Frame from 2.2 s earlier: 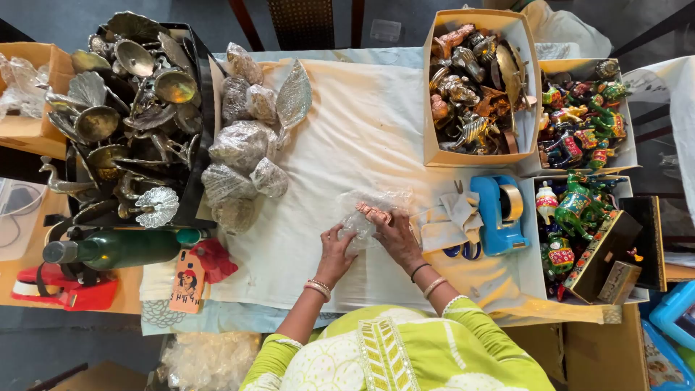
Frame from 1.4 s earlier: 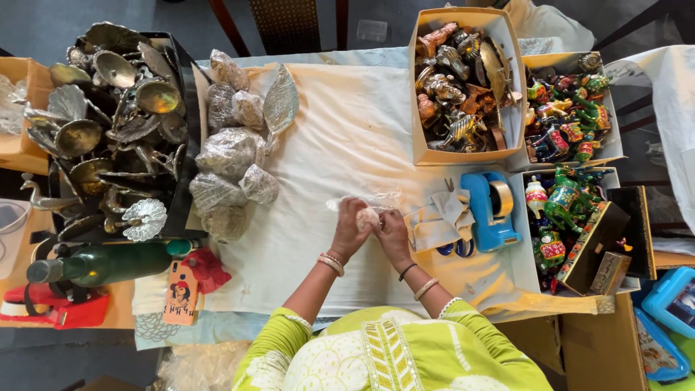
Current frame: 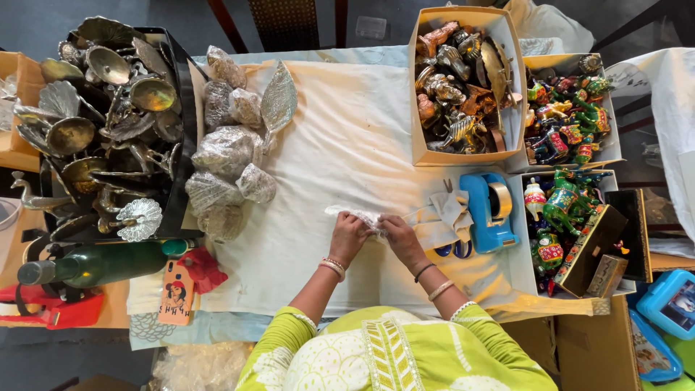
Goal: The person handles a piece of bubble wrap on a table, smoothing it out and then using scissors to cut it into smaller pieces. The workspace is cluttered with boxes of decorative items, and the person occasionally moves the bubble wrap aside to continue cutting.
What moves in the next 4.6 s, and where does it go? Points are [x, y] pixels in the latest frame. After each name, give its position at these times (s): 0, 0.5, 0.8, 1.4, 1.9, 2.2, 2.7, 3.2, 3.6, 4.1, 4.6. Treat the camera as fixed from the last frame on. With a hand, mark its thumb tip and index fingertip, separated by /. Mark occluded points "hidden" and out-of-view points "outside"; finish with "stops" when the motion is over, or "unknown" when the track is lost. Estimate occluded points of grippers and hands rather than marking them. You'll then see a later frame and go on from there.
clear bubble wrap sheet: [362, 219] [360, 221] [358, 221] [369, 221] [369, 221] [377, 227] [374, 225] [369, 224] stops
left hand: [372, 232]/[367, 225] [370, 235]/[365, 229] [351, 223]/[335, 215] [359, 225]/[365, 216] [378, 249]/[377, 222] [375, 251]/[382, 223] [370, 252]/[382, 226] stops
right hand: [384, 232]/[380, 223] [378, 239]/[378, 233] [377, 237]/[371, 228] [380, 237]/[369, 226] [383, 236]/[383, 228] [404, 239]/[409, 230] [388, 228]/[392, 224] [388, 227]/[392, 227] [384, 230]/[384, 223] [386, 233]/[386, 225] [388, 230]/[391, 221]

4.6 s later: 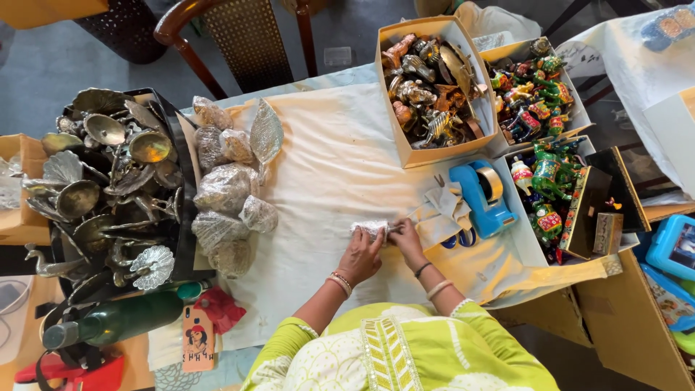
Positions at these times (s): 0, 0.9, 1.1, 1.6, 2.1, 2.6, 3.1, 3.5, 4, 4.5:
small copper figurine: [369, 228] [367, 225] [368, 225] [357, 226] [354, 226] [365, 228] stops
clear bubble wrap sheet: [370, 228] [369, 225] [369, 224] [354, 224] [354, 225] [365, 228] stops
beige cloth rag: [442, 215] [442, 215] [442, 215] [442, 215] [442, 215] [442, 215] [442, 215] [424, 215] [426, 209] [433, 208]
left hand: [376, 257]/[381, 227] [378, 260]/[378, 226] [380, 260]/[378, 225] [379, 260]/[368, 225] [361, 254]/[354, 228] [366, 258]/[359, 232] [373, 251]/[351, 227] [349, 251]/[353, 228] [349, 245]/[357, 225] [353, 244]/[359, 227]
right hand: [390, 232]/[392, 223] [390, 229]/[387, 223] [386, 230]/[386, 223] [361, 224]/[355, 222] [362, 231]/[359, 227] [375, 228]/[371, 218] [375, 245]/[370, 235] [431, 220]/[435, 204] [433, 211]/[433, 201] [495, 205]/[499, 205]

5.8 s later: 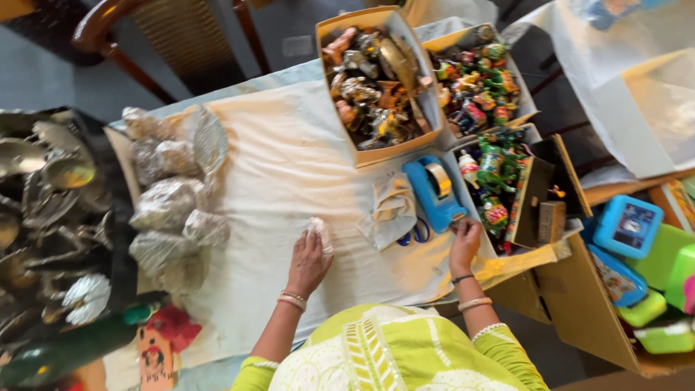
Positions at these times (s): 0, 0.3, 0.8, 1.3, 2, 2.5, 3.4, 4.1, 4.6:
left hand: [331, 256]/[317, 234] [329, 253]/[318, 234] [327, 254]/[317, 236] [328, 253]/[316, 230] [328, 253]/[320, 235] [331, 254]/[323, 246] [332, 255]/[316, 231] [311, 235]/[304, 224] [327, 233]/[320, 216]
right hand: [461, 220]/[461, 221] [427, 245]/[428, 243] [317, 224]/[322, 223] [319, 228]/[320, 226] [318, 226]/[317, 225] [317, 233]/[316, 230] [325, 234]/[325, 223] [341, 239]/[338, 230] [322, 259]/[322, 240]

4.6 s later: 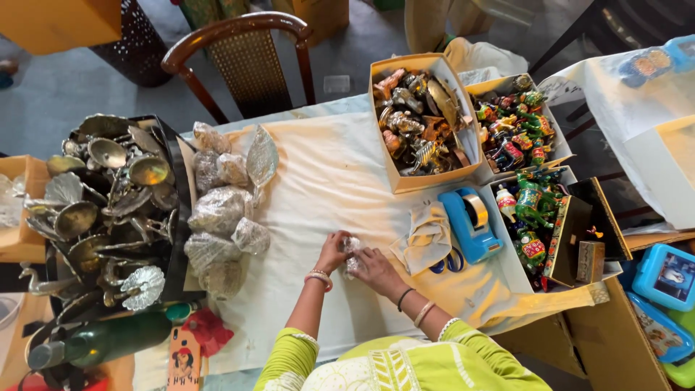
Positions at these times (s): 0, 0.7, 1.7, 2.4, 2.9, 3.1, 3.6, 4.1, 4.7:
small copper figurine: [352, 255] [356, 260] [359, 258] [350, 257] [346, 279] [345, 280] [339, 283] [341, 259] [311, 265]
clear bubble wrap sheet: [352, 255] [354, 257] [358, 257] [350, 257] [346, 277] [345, 278] [339, 281] [339, 260] [311, 265]
left hand: [356, 253]/[350, 235] [334, 255]/[342, 228] [357, 271]/[358, 243] [349, 261]/[348, 250] [343, 251]/[347, 261] [344, 254]/[353, 262] [345, 256]/[343, 255] [311, 241]/[319, 243] [329, 268]/[325, 257]
right hand: [351, 275]/[353, 256] [359, 279]/[363, 250] [360, 267]/[358, 244] [359, 263]/[363, 247] [355, 253]/[356, 250] [354, 257]/[354, 250] [354, 263]/[354, 249] [365, 251]/[359, 238] [338, 266]/[340, 249]

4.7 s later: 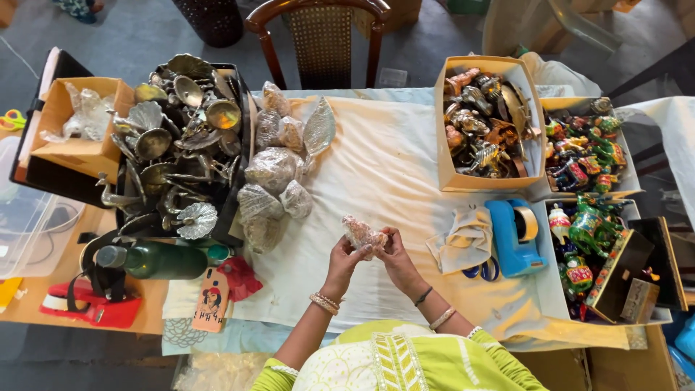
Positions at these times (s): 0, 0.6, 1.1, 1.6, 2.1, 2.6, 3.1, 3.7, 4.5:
small copper figurine: [364, 236] [284, 231] [283, 226] [282, 228] [289, 214] stops
clear bubble wrap sheet: [364, 236] [284, 231] [283, 226] [282, 228] [289, 214] stops
crumpled clear plastic piece: hidden hidden hidden hidden hidden hidden hidden [246, 386] [372, 282]
left hand: [367, 246]/[365, 235] [297, 238]/[284, 232] [295, 232]/[273, 227] [294, 235]/[270, 231] [330, 295]/[317, 274] [312, 341]/[294, 316] [278, 372]/[259, 362] [253, 373]/[250, 373] [353, 277]/[361, 278]
right hand: [376, 247]/[381, 231] [399, 251]/[395, 233] [400, 251]/[395, 234] [400, 251]/[395, 235] [400, 248]/[395, 234] [399, 235]/[394, 222] [400, 232]/[395, 219] [404, 232]/[399, 219] [380, 290]/[370, 261]

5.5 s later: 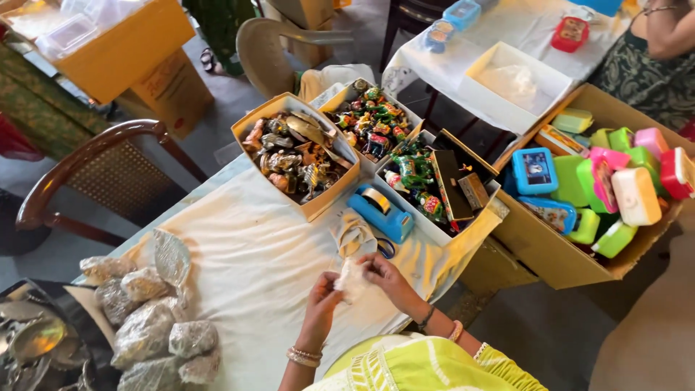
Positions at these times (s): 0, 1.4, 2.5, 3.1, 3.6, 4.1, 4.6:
crumpled clear plastic piece: [352, 279] [345, 268] [333, 297] [341, 286] [333, 276] [341, 272] [349, 273]
left hand: [346, 293]/[345, 284] [321, 284]/[315, 273] [320, 280]/[316, 272] [335, 287]/[329, 278] [326, 278]/[317, 272] [323, 278]/[325, 277] [305, 267]/[307, 267]
right hand: [364, 276]/[359, 263] [361, 254]/[366, 245] [344, 264]/[344, 264] [342, 278]/[345, 269] [338, 274]/[340, 264] [349, 266]/[348, 258] [361, 258]/[357, 253]

